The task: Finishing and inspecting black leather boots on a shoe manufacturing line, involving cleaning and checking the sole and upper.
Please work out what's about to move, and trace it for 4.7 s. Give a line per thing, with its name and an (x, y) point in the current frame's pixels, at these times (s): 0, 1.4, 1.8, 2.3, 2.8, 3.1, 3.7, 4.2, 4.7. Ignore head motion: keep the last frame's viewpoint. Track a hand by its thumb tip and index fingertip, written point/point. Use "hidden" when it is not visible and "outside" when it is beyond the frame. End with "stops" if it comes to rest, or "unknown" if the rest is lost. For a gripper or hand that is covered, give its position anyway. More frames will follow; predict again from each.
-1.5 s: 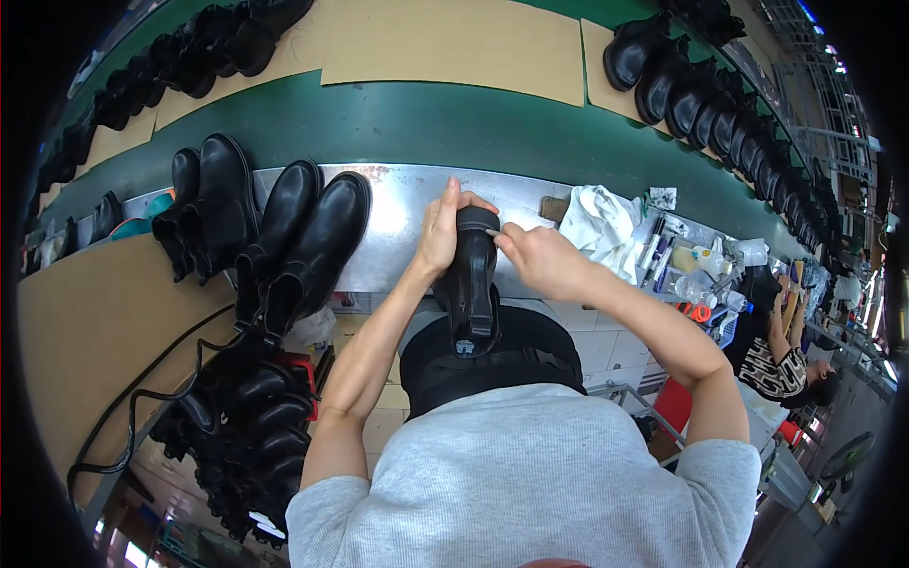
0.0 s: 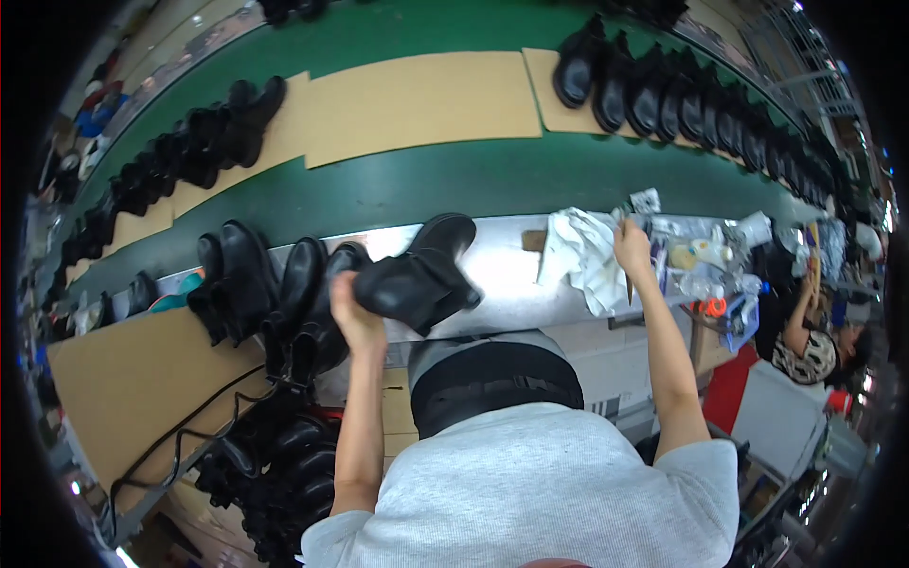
black leather ankle boot: (409, 291) (290, 107) stops
black leather ankle boot: (443, 256) (261, 113) stops
black leather ankle boot: (577, 64) (586, 68) (543, 73) (484, 260) (503, 200) (474, 257) (466, 242) (469, 255) (470, 286)
black leather ankle boot: (612, 85) (618, 91) (509, 97) (440, 228) (473, 230) (421, 233) (408, 242) (416, 242) (416, 242)
left hand: (339, 280)/(364, 270) (275, 155)/(265, 161) (325, 181)/(316, 165) (446, 248)/(418, 222) (389, 208)/(441, 221) (401, 223)/(449, 238) (391, 234)/(427, 219) (405, 225)/(385, 208) (481, 230)/(447, 188)
right hand: (622, 233)/(627, 227) (597, 70)/(617, 55) (557, 141)/(560, 134) (518, 259)/(521, 249) (522, 262)/(507, 257) (544, 241)/(513, 249) (494, 236)/(505, 210) (490, 248)/(502, 230) (493, 220)/(491, 212)

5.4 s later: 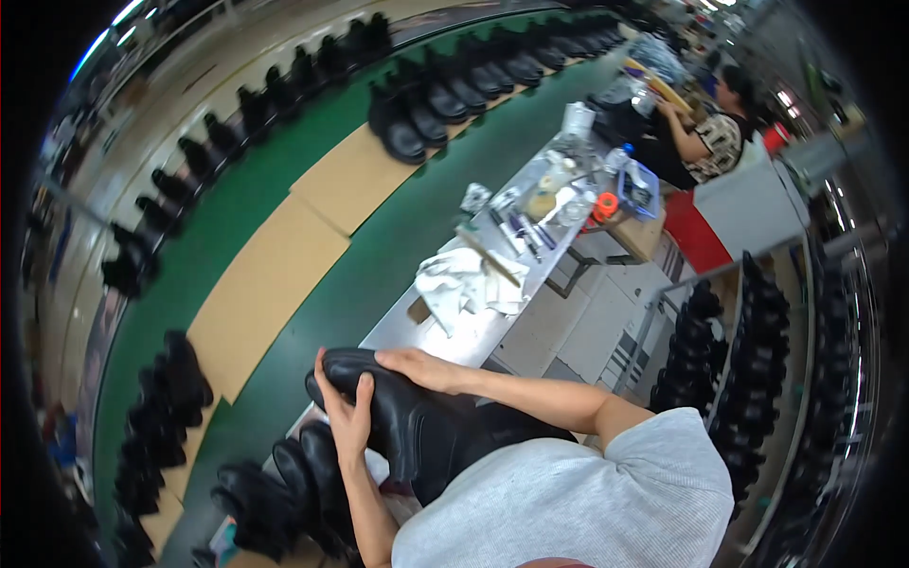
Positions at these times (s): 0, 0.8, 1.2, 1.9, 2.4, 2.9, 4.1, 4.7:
black leather ankle boot: (398, 419) (704, 163) (661, 127) (633, 108) (676, 88) hidden hidden hidden
black leather ankle boot: (321, 390) (445, 178) (495, 112) (560, 96) (633, 69) (637, 102) hidden hidden
black leather ankle boot: (395, 125) (395, 125) (395, 125) (395, 125) (395, 125) (395, 125) (347, 230) (390, 348)
black leather ankle boot: (420, 111) (420, 111) (420, 111) (420, 111) (420, 111) (420, 111) (329, 279) (357, 416)
left hand: (363, 375)/(327, 349) (373, 328)/(360, 332) (521, 114)/(481, 109) (583, 92)/(553, 83) (628, 68)/(611, 65) (622, 73)/(612, 66) (372, 279)/(366, 274) (322, 435)/(340, 430)
right hand: (380, 357)/(369, 367) (706, 133)/(707, 140) (659, 105)/(660, 106) (641, 112)/(635, 95) (653, 98)/(654, 77) (642, 114)/(646, 112) (588, 198)/(577, 185) (389, 334)/(402, 308)

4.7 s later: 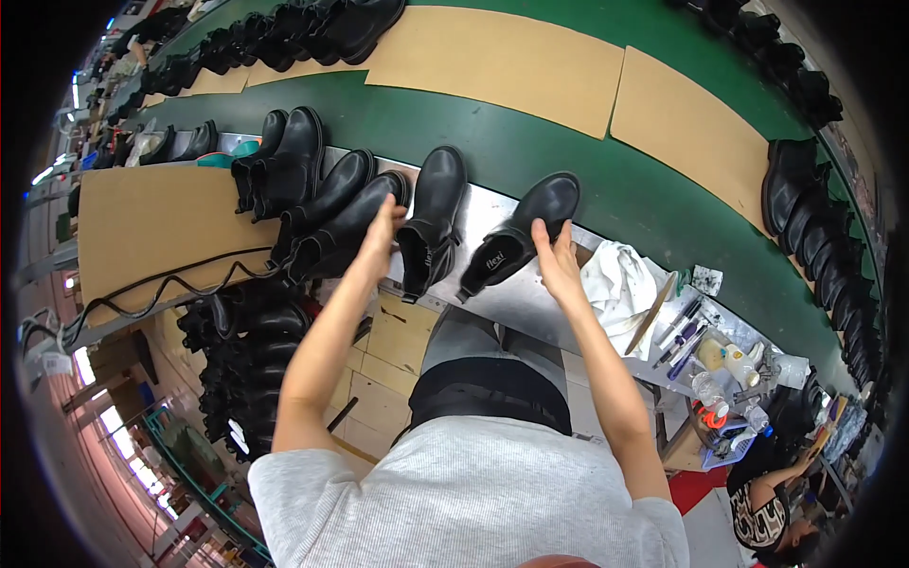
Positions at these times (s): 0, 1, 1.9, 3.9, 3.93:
black leather ankle boot: (521, 231) (502, 221) (566, 235) (512, 237) (514, 239)
black leather ankle boot: (432, 220) (469, 186) (446, 208) (452, 226) (456, 228)
left hand: (393, 194)/(408, 207) (455, 183)/(502, 211) (450, 244)/(465, 230) (474, 214)/(443, 186) (481, 213)/(447, 170)
right hand: (537, 229)/(569, 225) (595, 224)/(553, 232) (586, 203)/(540, 205) (517, 231)/(548, 215) (505, 226)/(550, 204)

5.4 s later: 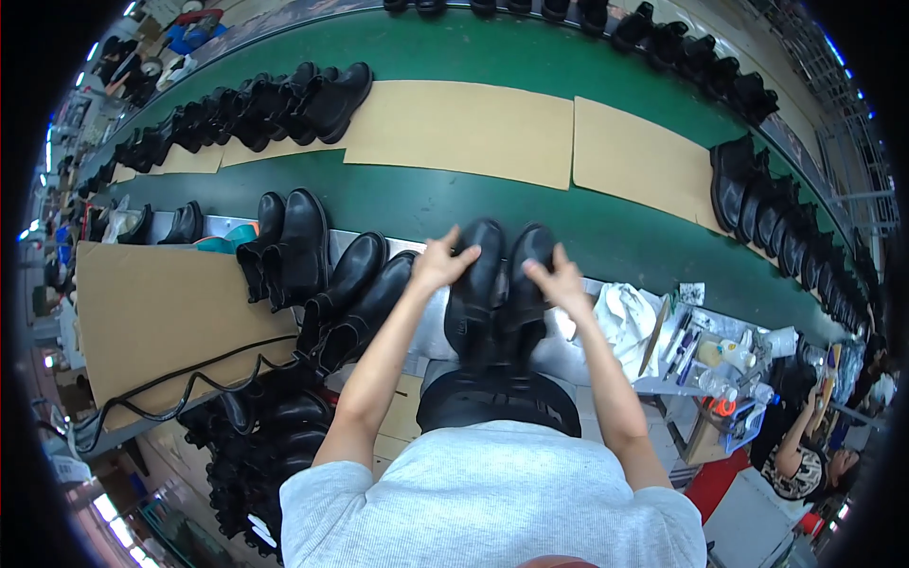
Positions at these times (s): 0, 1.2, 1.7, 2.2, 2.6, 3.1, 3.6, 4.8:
black leather ankle boot: (525, 291) (427, 108) stops
black leather ankle boot: (474, 288) (390, 106) stops
left hand: (470, 254)/(452, 236) (326, 118)/(330, 104) (296, 134)/(294, 124) (292, 128)/(291, 123) (296, 135)/(290, 125) (294, 129)/(291, 126) (290, 132)/(290, 127) (325, 109)/(332, 121)
right hand: (531, 268)/(562, 253) (620, 266)/(618, 262) (587, 274)/(586, 265) (575, 272)/(577, 260) (574, 272)/(574, 259) (571, 269)/(571, 257) (572, 272)/(573, 258) (734, 180)/(761, 167)

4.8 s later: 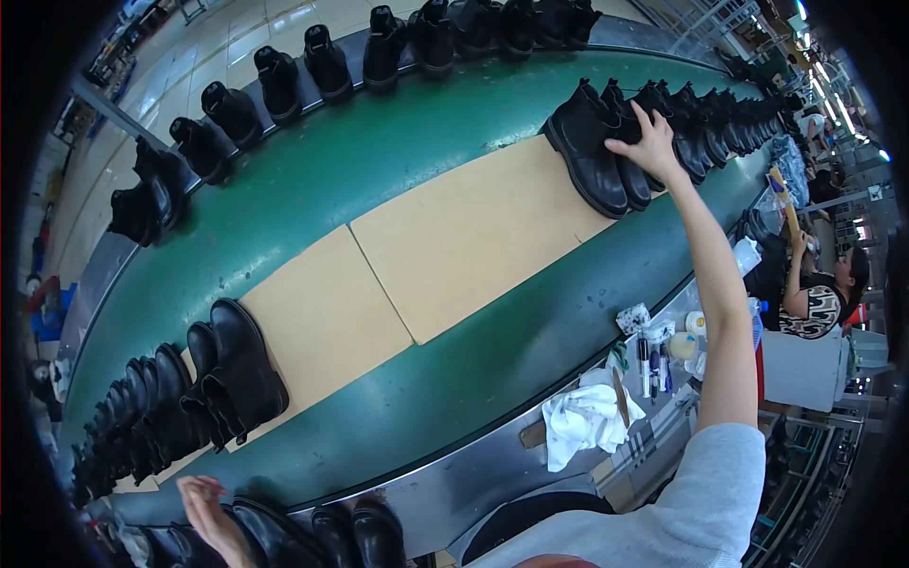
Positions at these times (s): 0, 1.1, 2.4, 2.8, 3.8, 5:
black leather ankle boot: (587, 149) (478, 472) (530, 479) (536, 477) (444, 460) (527, 505)
black leather ankle boot: (626, 159) (430, 467) (427, 480) (431, 498) (393, 460) (432, 547)
left hand: (193, 492)/(206, 488) (382, 495)/(407, 479) (417, 510)/(447, 486) (443, 532)/(436, 493) (381, 492)/(408, 477) (411, 520)/(414, 488)
right hand: (609, 148)/(631, 107) (484, 445)/(486, 424) (532, 426)/(501, 455) (552, 425)/(516, 445) (493, 428)/(480, 439) (499, 470)/(471, 457)

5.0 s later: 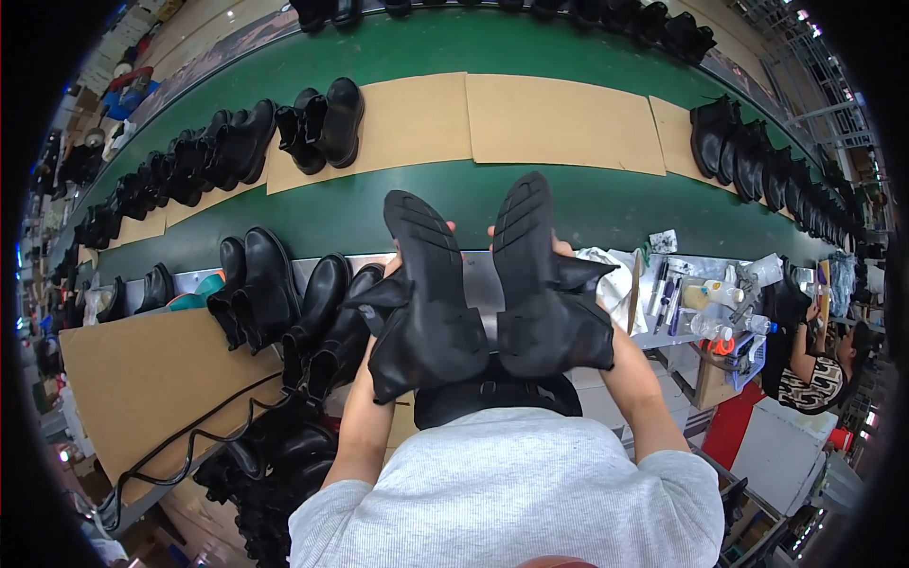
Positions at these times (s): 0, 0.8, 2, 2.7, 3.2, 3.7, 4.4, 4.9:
black leather ankle boot: (540, 284) (542, 305) (525, 314) (525, 314) (522, 299) (457, 135) (425, 114) (425, 114)
black leather ankle boot: (426, 298) (415, 313) (419, 299) (446, 343) (439, 305) (405, 152) (379, 120) (379, 120)
left hand: (432, 244)/(447, 232) (491, 237)/(456, 192) (401, 302)/(415, 231) (408, 309)/(418, 249) (443, 289)/(403, 269) (395, 139)/(407, 149) (355, 415)/(358, 411) (248, 410)/(194, 403)
right hand: (532, 234)/(509, 228) (542, 272)/(513, 252) (480, 258)/(494, 213) (374, 276)/(367, 205) (536, 332)/(544, 300) (478, 159)/(471, 146) (491, 260)/(488, 252) (481, 285)/(478, 273)

